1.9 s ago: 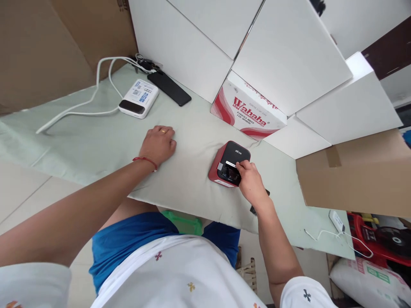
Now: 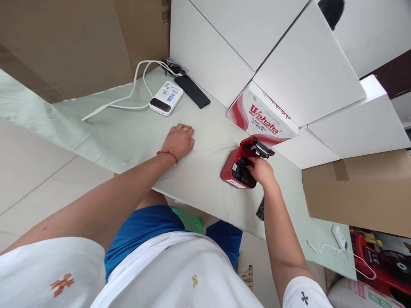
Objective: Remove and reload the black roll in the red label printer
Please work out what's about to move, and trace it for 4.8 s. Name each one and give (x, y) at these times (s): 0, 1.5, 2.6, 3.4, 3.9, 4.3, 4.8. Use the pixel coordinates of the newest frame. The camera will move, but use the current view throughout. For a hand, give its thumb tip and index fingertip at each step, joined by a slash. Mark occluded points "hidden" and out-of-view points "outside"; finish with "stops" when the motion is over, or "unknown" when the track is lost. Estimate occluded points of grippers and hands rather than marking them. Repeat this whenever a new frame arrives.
black roll with loose tail: (245, 167) (237, 205) stops
black roll with loose tail: (261, 209) (263, 210) (246, 171) (243, 167) stops
left hand: (191, 138)/(193, 133) (191, 139)/(193, 132) (191, 138)/(194, 133) (190, 138)/(194, 133) (230, 140)/(233, 136) (251, 139)/(253, 140) (248, 147)/(247, 152)
right hand: (249, 166)/(246, 158) (266, 197)/(263, 191) (249, 169)/(245, 161) (240, 188)/(237, 176) (236, 196)/(239, 177) stops

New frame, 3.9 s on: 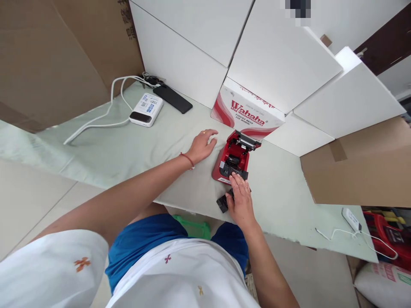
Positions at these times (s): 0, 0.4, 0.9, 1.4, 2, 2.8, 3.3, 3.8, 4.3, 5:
black roll with loose tail: (225, 202) (225, 202) (225, 202) (225, 202) (225, 202) (225, 202) (225, 202) (225, 202) (238, 201) (248, 190)
left hand: (214, 139)/(219, 134) (234, 134)/(238, 134) (230, 142)/(233, 148) (225, 159)/(227, 135) (225, 159)/(222, 154) (223, 163)/(220, 146) (223, 165)/(221, 142) (223, 164)/(222, 148) (192, 182)/(195, 174) (233, 161)/(234, 160)
right hand: (229, 193)/(228, 174) (229, 193)/(228, 174) (230, 193)/(228, 174) (230, 193)/(229, 175) (233, 195)/(232, 179) (247, 185)/(254, 169) (237, 187)/(232, 175) (259, 185)/(258, 178) (240, 194)/(238, 188) (251, 184)/(251, 179)

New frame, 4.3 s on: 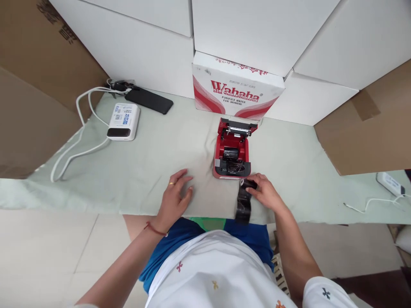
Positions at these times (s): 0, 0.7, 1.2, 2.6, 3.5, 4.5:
black roll with loose tail: (245, 197) (259, 181) (260, 180) (229, 161) (232, 168) hidden
black roll with loose tail: (231, 156) (232, 156) (227, 155) (176, 170) stops
left hand: (191, 187)/(192, 178) (228, 155)/(230, 153) (226, 154)/(226, 150) (170, 167)/(165, 159) stops
right hand: (247, 187)/(244, 180) (259, 173)/(258, 167) (259, 172)/(258, 167) (233, 154)/(228, 152) (244, 157)/(234, 157) (223, 180)/(211, 171)

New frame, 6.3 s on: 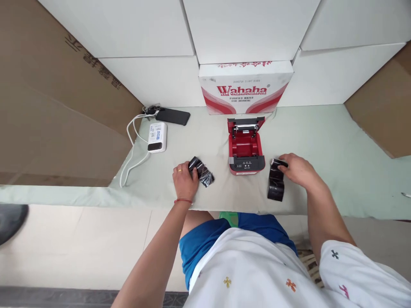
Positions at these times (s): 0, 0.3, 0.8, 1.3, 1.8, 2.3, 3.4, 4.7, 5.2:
black roll with loose tail: (200, 170) (205, 176) (244, 185) (243, 157) (245, 156) (244, 153) (244, 153) (244, 153) (243, 149)
left hand: (193, 168)/(190, 162) (202, 178)/(196, 171) (241, 191)/(245, 180) (201, 181)/(200, 176) (198, 184)/(202, 178) stops
right hand: (280, 164)/(278, 158) (261, 165)/(254, 166) (247, 189)/(239, 184) (247, 149)/(249, 148) (247, 148)/(239, 150) (258, 127)/(248, 118) (259, 163)/(241, 156) (240, 171)/(230, 167) (245, 146)/(242, 144)

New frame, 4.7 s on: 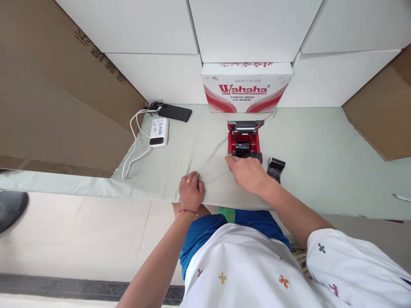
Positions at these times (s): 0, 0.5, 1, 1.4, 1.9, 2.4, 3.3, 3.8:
black roll with loose tail: (275, 169) (275, 169) (275, 169) (275, 169) (272, 180) (253, 161) (238, 149) (241, 149)
black roll with loose tail: (243, 149) (242, 146) (249, 152) (256, 183) (248, 186) stops
right hand: (238, 167)/(228, 163) (244, 144)/(241, 143) (256, 150)/(255, 147) (262, 174)/(262, 174) (280, 171)/(277, 169) (252, 152)/(247, 147) (249, 160)/(240, 158) (247, 130)/(242, 121)

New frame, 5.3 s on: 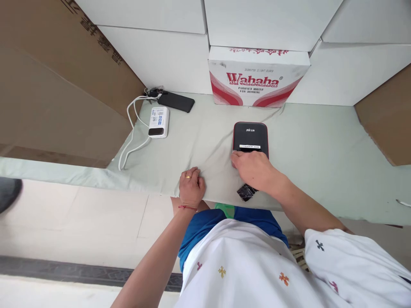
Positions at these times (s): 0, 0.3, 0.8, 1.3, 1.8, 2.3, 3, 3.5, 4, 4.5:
black roll with loose tail: (253, 148) (253, 148) (247, 149) (249, 147) (285, 164) (284, 185) stops
black roll with loose tail: (247, 192) (247, 192) (247, 192) (247, 192) (247, 192) (258, 184) (249, 147) (248, 150) hidden hidden
right hand: (242, 163)/(234, 164) (240, 163)/(234, 163) (255, 138)/(250, 135) (252, 142)/(247, 139) (287, 153)/(285, 148) (266, 173)/(263, 169) (252, 144)/(247, 138) (251, 127)/(243, 124) (253, 137)/(246, 133) (259, 151)/(243, 145)

